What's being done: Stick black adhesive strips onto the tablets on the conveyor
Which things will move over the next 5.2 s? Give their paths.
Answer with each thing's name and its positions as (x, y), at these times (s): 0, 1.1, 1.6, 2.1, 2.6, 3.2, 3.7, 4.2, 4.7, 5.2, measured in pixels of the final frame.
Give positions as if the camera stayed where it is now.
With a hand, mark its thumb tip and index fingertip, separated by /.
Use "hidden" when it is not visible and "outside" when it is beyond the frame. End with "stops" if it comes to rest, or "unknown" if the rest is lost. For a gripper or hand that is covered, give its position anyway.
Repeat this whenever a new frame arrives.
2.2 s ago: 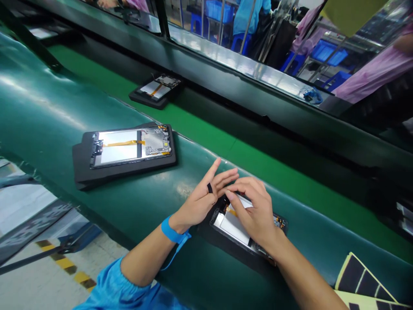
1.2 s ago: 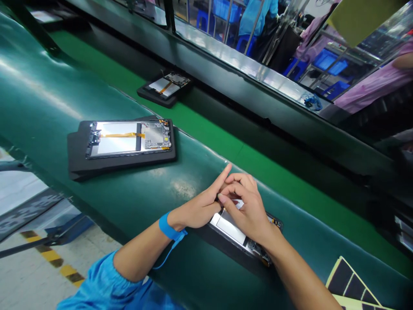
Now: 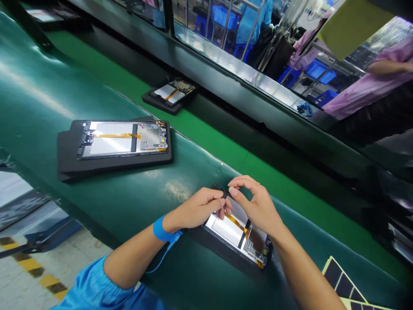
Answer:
opened tablet on black foam tray: (237, 232) (237, 232) (237, 232) (237, 232) (253, 207) (256, 204) (309, 193) stops
opened tablet on black foam tray: (171, 94) (171, 94) (171, 94) (171, 94) (171, 94) (171, 94) (171, 94) (194, 103) (213, 115) (274, 226)
small black adhesive strip: (226, 193) (220, 204) (218, 206) (220, 204) (235, 188) (238, 184) hidden hidden hidden hidden
small black adhesive strip: hidden hidden hidden hidden (169, 203) (138, 197) (80, 194) (38, 253) (112, 231) (165, 215)
left hand: (228, 202)/(227, 216) (204, 209)/(212, 205) (207, 222)/(216, 215) (211, 222)/(219, 210) (180, 203)/(187, 194) (132, 198)/(155, 185) (87, 197)/(97, 175) (42, 255)/(62, 220) unknown
right hand: (231, 189)/(229, 190) (222, 208)/(222, 211) (221, 207)/(220, 211) (232, 215)/(232, 205) (243, 227)/(237, 208) (245, 216)/(239, 198) (231, 178)/(232, 171) (204, 113)/(204, 117) (224, 125)/(222, 128) (275, 251)/(264, 242)

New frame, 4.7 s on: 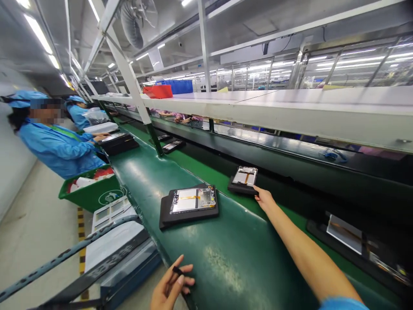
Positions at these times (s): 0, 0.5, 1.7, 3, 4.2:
opened tablet on black foam tray: (244, 179) (321, 281) (304, 283) (305, 292) (305, 292)
small black adhesive strip: (189, 263) (219, 257) hidden hidden hidden
right hand: (253, 183)/(253, 185) outside outside/(281, 284) outside/(280, 283) outside/(276, 287)

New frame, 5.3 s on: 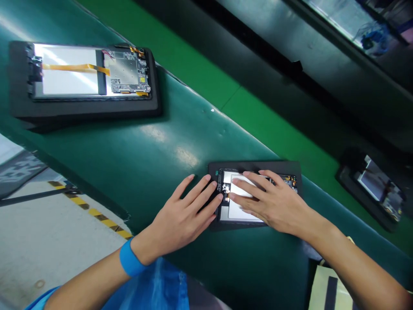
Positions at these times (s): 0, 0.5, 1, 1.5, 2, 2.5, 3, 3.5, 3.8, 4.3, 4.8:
left hand: (212, 213)/(221, 198) (214, 213)/(222, 196) (214, 212)/(221, 195) (214, 214)/(221, 195) (216, 214)/(226, 195) (219, 215)/(230, 193) (211, 215)/(230, 192) (195, 195)/(229, 174) (202, 197)/(231, 186) unknown
right hand: (245, 204)/(230, 196) (240, 205)/(229, 193) (237, 207)/(229, 196) (238, 211)/(228, 195) (238, 213)/(229, 196) (239, 211)/(228, 196) (245, 210)/(239, 191) (220, 213)/(214, 194) (211, 211)/(205, 202) unknown

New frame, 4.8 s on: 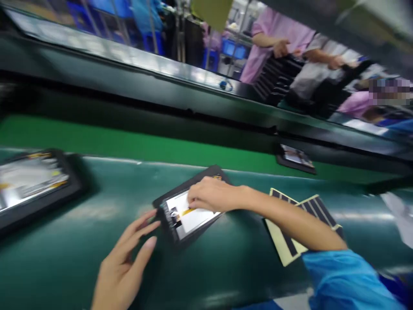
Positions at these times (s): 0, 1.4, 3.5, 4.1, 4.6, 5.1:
opened tablet on black foam tray: (29, 183) (29, 183) outside (78, 198) (185, 218) (189, 212)
left hand: (147, 242)/(155, 224) (169, 244)/(175, 225) outside outside (127, 254)/(130, 238) (147, 227)/(150, 228)
right hand: (188, 206)/(190, 208) (172, 220)/(173, 220) unknown

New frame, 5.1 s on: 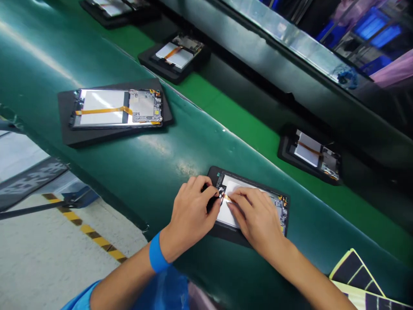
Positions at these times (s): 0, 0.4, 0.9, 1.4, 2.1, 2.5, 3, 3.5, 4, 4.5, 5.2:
left hand: (215, 196)/(216, 198) (217, 195)/(219, 195) (223, 197)/(222, 203) (217, 195)/(220, 200) (218, 193)/(216, 198) (212, 200)/(218, 198) (212, 208)/(221, 200) (210, 214)/(221, 201) stops
right hand: (232, 203)/(230, 199) (233, 204)/(231, 200) (235, 207)/(230, 202) (234, 211)/(227, 206) (235, 208)/(229, 205) (234, 209)/(229, 205) (235, 208)/(228, 204) stops

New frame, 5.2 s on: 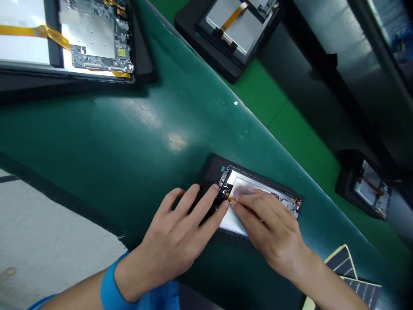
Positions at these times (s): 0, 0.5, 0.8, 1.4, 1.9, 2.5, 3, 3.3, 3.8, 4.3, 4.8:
left hand: (206, 217)/(225, 203) (208, 218)/(225, 202) (207, 220)/(225, 204) (207, 221)/(225, 202) (205, 222)/(222, 204) (206, 223)/(224, 203) (208, 221)/(224, 203) (206, 220)/(223, 203) (219, 193)/(223, 191) (218, 194)/(223, 190) (208, 211)/(222, 202)

